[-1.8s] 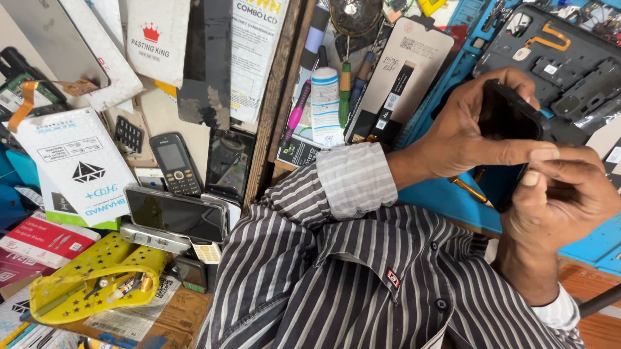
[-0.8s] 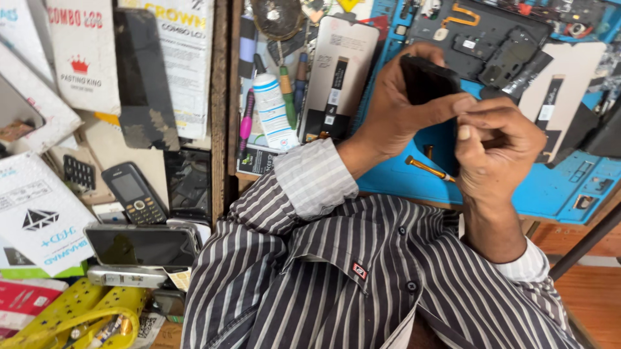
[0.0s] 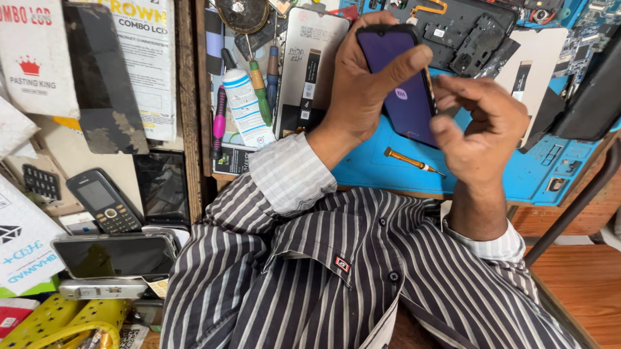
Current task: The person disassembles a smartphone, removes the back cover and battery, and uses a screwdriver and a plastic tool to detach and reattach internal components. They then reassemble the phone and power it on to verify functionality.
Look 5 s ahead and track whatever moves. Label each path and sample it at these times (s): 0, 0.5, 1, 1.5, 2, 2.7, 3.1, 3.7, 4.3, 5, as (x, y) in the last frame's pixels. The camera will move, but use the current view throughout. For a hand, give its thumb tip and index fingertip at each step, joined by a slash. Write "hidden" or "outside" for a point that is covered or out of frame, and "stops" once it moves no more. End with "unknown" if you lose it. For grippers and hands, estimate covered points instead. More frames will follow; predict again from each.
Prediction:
black smartphone: (400, 89) (434, 59) (429, 63) (438, 63) (432, 63) (437, 49) (436, 45) (436, 43) (420, 42) (416, 45)
left hand: (417, 59)/(401, 35) (400, 41)/outside (403, 43)/(395, 1) (412, 39)/(408, 4) (403, 34)/(399, 15) (422, 39)/outside (431, 45)/outside (422, 47)/outside (383, 21)/outside (388, 20)/outside
right hand: (440, 112)/(447, 90) (467, 84)/(465, 77) (456, 89)/(456, 78) (462, 85)/(466, 66) (459, 84)/(455, 78) (434, 132)/(473, 46) (419, 122)/(456, 48) (420, 116)/(446, 52) (444, 124)/(442, 49) (424, 123)/(443, 46)

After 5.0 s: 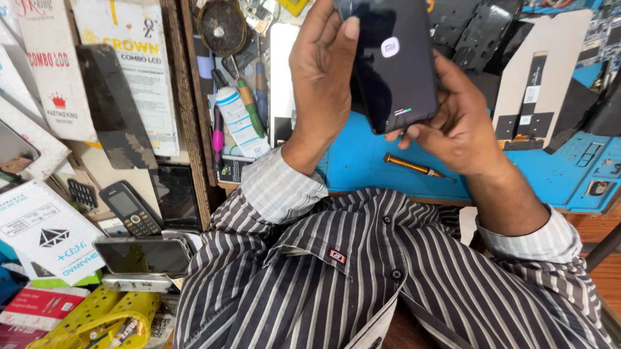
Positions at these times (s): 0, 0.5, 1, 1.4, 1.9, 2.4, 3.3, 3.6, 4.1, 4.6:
left hand: (353, 27)/outside (355, 30)/outside (356, 32)/outside (356, 40)/outside (324, 38)/outside (323, 24)/(417, 10) (320, 24)/outside (322, 21)/outside (326, 23)/(422, 10) (331, 27)/(423, 12)
right hand: (411, 122)/(421, 43) (405, 120)/(419, 42) (403, 120)/(416, 46) (409, 120)/(421, 47) (408, 130)/(412, 54) (407, 133)/(412, 58) (401, 125)/(421, 48) (401, 118)/(425, 46) (400, 127)/(423, 56) (398, 130)/(424, 55)

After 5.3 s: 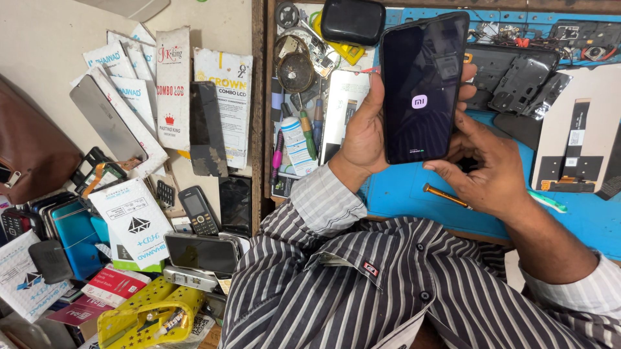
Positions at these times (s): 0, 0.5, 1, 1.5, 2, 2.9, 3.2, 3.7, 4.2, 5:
black smartphone: (421, 91) (419, 94) (421, 96) (405, 92) (399, 88) (448, 131) (447, 130) (450, 138) (446, 127) (425, 100)
green and white toothbrush: (532, 196) (532, 196) (532, 196) (532, 196) (501, 172) (558, 100) (585, 102) (545, 97) (606, 138) (614, 141)
left hand: (368, 74)/(443, 67) (368, 79)/(440, 70) (370, 85)/(442, 73) (358, 84)/(427, 72) (346, 75)/(406, 63) (419, 99)/(478, 100) (419, 97)/(474, 101) (425, 102)/(480, 120) (409, 95)/(473, 101) (378, 74)/(439, 73)
right hand: (428, 167)/(450, 105) (426, 166)/(447, 106) (428, 163)/(447, 106) (423, 165)/(440, 107) (484, 186)/(498, 169) (553, 99)/(518, 92) (571, 101)/(530, 83) (547, 110)/(512, 89) (593, 131)/(591, 121) (559, 168)/(569, 157)

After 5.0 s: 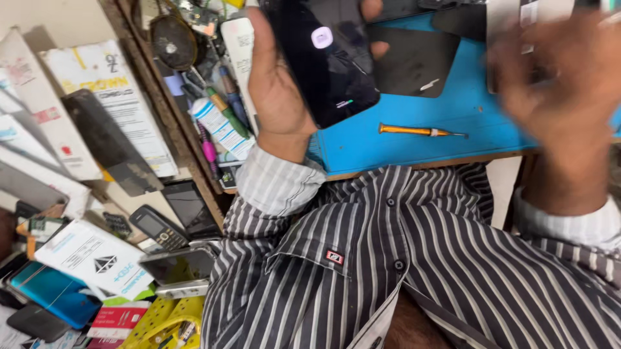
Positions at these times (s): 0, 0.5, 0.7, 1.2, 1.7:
black smartphone: (321, 37) (279, 31) (283, 23) (332, 17) (323, 51)
left hand: (249, 22)/outside (223, 28)/outside (217, 18)/outside (272, 2)/outside (267, 56)/(319, 1)
right hand: (508, 66)/(516, 49) (415, 96)/(412, 83) (418, 100)/(420, 94) outside outside

